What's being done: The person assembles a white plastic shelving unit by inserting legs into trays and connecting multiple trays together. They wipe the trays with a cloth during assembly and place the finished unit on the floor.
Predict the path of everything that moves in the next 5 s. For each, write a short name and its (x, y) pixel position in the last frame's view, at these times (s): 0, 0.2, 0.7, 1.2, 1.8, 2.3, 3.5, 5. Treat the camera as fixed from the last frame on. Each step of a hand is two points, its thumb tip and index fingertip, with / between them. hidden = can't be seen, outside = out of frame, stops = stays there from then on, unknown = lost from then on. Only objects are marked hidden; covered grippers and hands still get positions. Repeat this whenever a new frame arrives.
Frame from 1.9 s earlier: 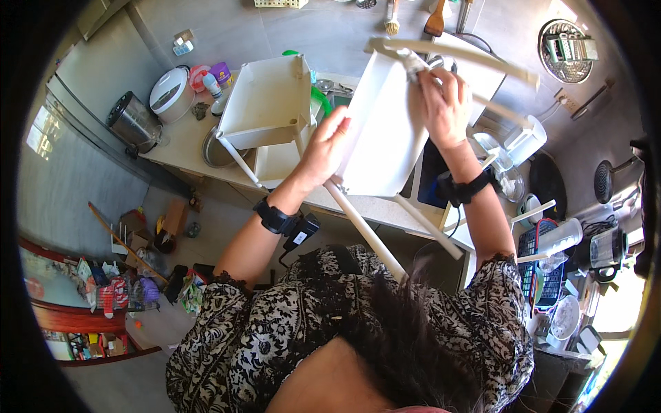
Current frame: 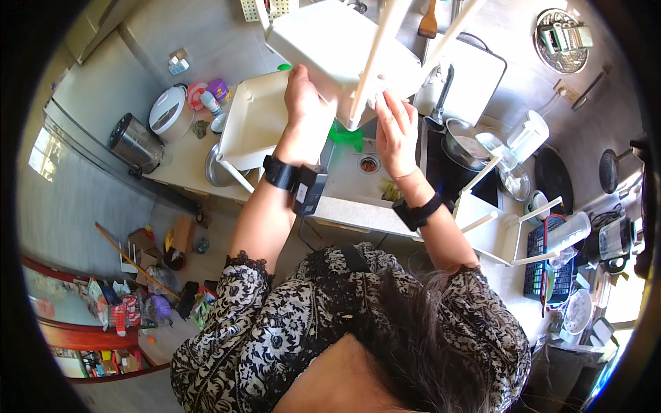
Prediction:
white plastic tray with four legs: (343, 54) (355, 54) (368, 61) (370, 51) (361, 59) (344, 50) (376, 58) (376, 108)
small grey-white cloth: (380, 91) (430, 74) (446, 38) (424, 89) (453, 73) (378, 53) (420, 48) (396, 92)
left hand: (298, 64)/(311, 56) (304, 64)/(317, 55) (316, 67)/(334, 61) (313, 67)/(332, 59) (314, 66)/(329, 61) (349, 58)/(353, 45) (389, 146)/(393, 134) (382, 111)/(399, 107)
right hand: (382, 115)/(375, 96) (419, 94)/(424, 71) (438, 64)/(444, 42) (416, 115)/(418, 93) (435, 93)/(439, 77) (402, 95)/(395, 65) (370, 103)/(415, 70) (392, 122)/(403, 94)

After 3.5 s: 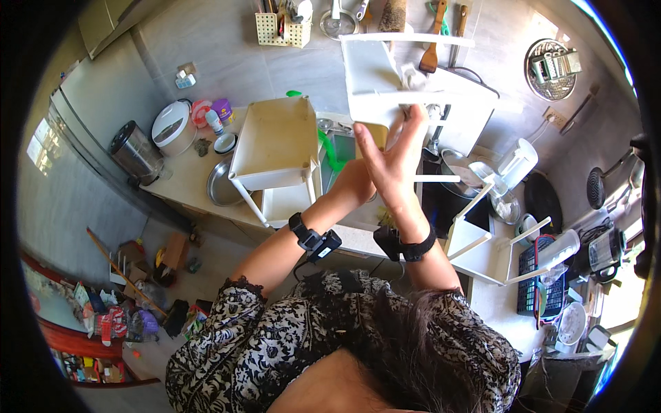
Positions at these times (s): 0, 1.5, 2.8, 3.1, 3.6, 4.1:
white plastic tray with four legs: (374, 88) (373, 133) (387, 135) (385, 128) (390, 127) (383, 124)
small grey-white cloth: (413, 80) (391, 118) (474, 178) (430, 135) (447, 149) (439, 125)
left hand: (384, 168)/(387, 157) (379, 135)/(393, 133) (341, 118)/(361, 114) (381, 140)/(399, 135) (320, 117)/(365, 106) (331, 121)/(379, 113)
right hand: (369, 127)/(408, 99) (387, 145)/(397, 120) (477, 192)/(478, 182) (402, 153)/(428, 128) (423, 152)/(453, 133) (421, 140)/(447, 117)

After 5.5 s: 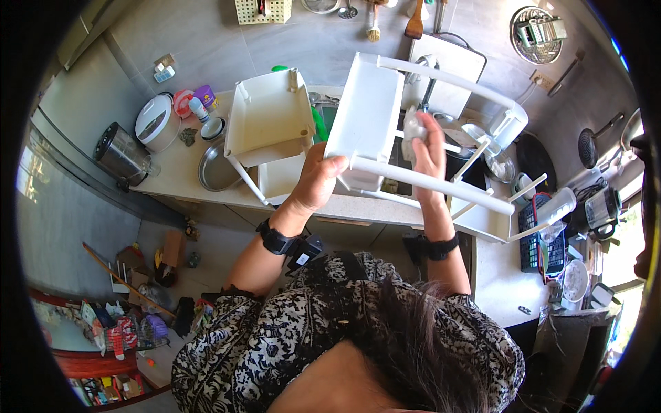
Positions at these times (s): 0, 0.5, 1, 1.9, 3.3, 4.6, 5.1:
white plastic tray with four legs: (366, 119) (373, 153) (354, 171) (367, 115) (392, 132) (413, 148) (418, 167)
small grey-white cloth: (414, 129) (399, 98) (338, 182) (371, 139) (483, 132) (375, 158) (397, 109)
left hand: (340, 157)/(361, 147) (346, 181)/(362, 177) (332, 187)/(352, 183) (351, 116)/(377, 113) (348, 119)/(347, 98) (366, 125)/(373, 113) (371, 125)/(373, 111)
right hand: (417, 137)/(424, 114) (400, 117)/(399, 112) (363, 192)/(356, 185) (361, 160)/(381, 121) (483, 144)/(479, 128) (394, 174)/(372, 151) (423, 113)/(406, 96)

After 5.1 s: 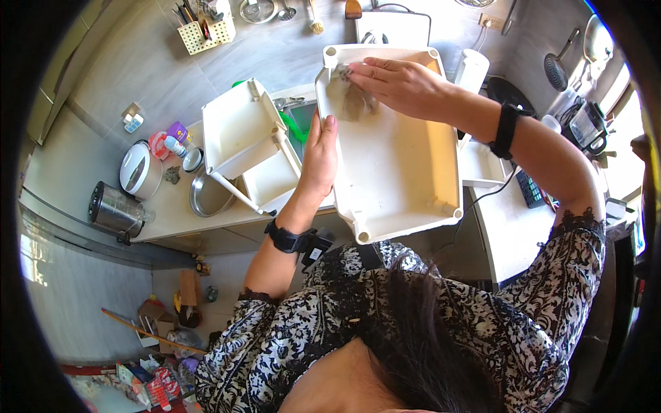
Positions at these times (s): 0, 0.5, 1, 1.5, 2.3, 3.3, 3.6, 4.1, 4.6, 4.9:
white plastic tray with four legs: (390, 145) (388, 157) (379, 148) (379, 142) (356, 128) (338, 119) (363, 127) (361, 145) (364, 141) (354, 133)
small grey-white cloth: (353, 93) (401, 104) (397, 91) (363, 106) (375, 147) (335, 190) (337, 179) (365, 114) (347, 122) (372, 150)
left hand: (330, 116)/(332, 103) (338, 126)/(345, 111) (329, 129)/(333, 108) (323, 129)/(321, 106) (309, 125)/(306, 106) (289, 130)/(281, 111) (309, 136)/(300, 116) (316, 147)/(307, 124) (319, 134)/(314, 116) (308, 136)/(297, 115)
right hand: (381, 90)/(358, 79) (427, 114)/(417, 106) (429, 101)/(407, 88) (375, 151)/(350, 120) (394, 164)/(384, 155) (333, 185)/(321, 177) (332, 175)/(325, 160) (370, 145)/(363, 118) (358, 114)/(348, 90) (375, 153)/(377, 126)

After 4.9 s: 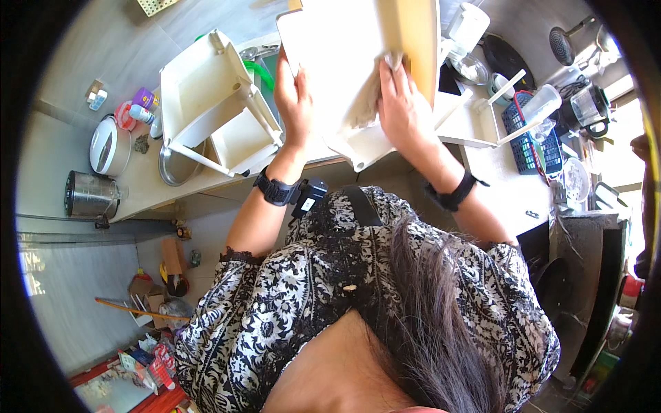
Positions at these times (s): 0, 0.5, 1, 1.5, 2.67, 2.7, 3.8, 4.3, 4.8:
white plastic tray with four legs: (359, 67) (373, 63) (360, 65) (372, 68) (279, 22) (275, 18) outside (163, 5) (184, 19)
small grey-white cloth: (378, 91) (353, 126) (338, 129) (336, 93) (455, 189) (439, 196) (328, 2) (287, 1) (262, 25)
left hand: (302, 68)/(288, 43) (308, 59)/(299, 42) (296, 55)/(289, 36) (309, 63)/(290, 35) (211, 64)/(213, 49) (208, 64)/(211, 48) (139, 109)/(147, 90) (147, 115)/(145, 96) (174, 143)/(163, 120)
right hand: (381, 95)/(386, 64) (365, 154)/(356, 132) (353, 145)/(343, 125) (344, 88)/(341, 94) (458, 143)/(445, 148) (440, 150)/(432, 158) outside outside (249, 8)/(253, 15)

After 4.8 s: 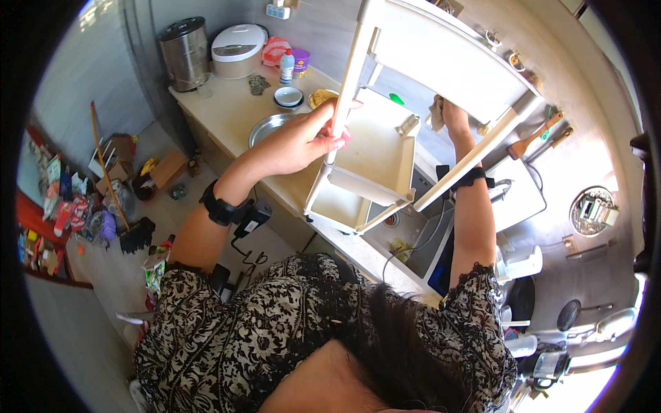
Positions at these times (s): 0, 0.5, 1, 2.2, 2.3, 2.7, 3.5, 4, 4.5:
white plastic tray with four legs: (449, 60) (485, 91) (477, 101) (487, 133) (485, 130) (499, 117) (481, 97) (490, 107) (491, 100)
small grey-white cloth: (436, 114) (441, 129) (431, 133) (434, 130) (432, 128) (424, 144) (416, 143) (413, 155) (414, 155)
left hand: (344, 140)/(359, 106) (372, 184)/(391, 147) (357, 202)/(363, 175) (354, 201)/(362, 186) (351, 200)/(361, 184) (352, 96)/(357, 86) (357, 93)/(355, 94) (365, 103)/(360, 105) (361, 106)/(357, 108)
right hand: (446, 94)/(439, 99) (455, 103)/(451, 107) (444, 106)/(437, 117) (441, 112)/(434, 124) (440, 110)/(432, 122) (431, 118)/(427, 122) (417, 117)/(408, 122) (411, 129)/(406, 130) (409, 132)/(408, 135)

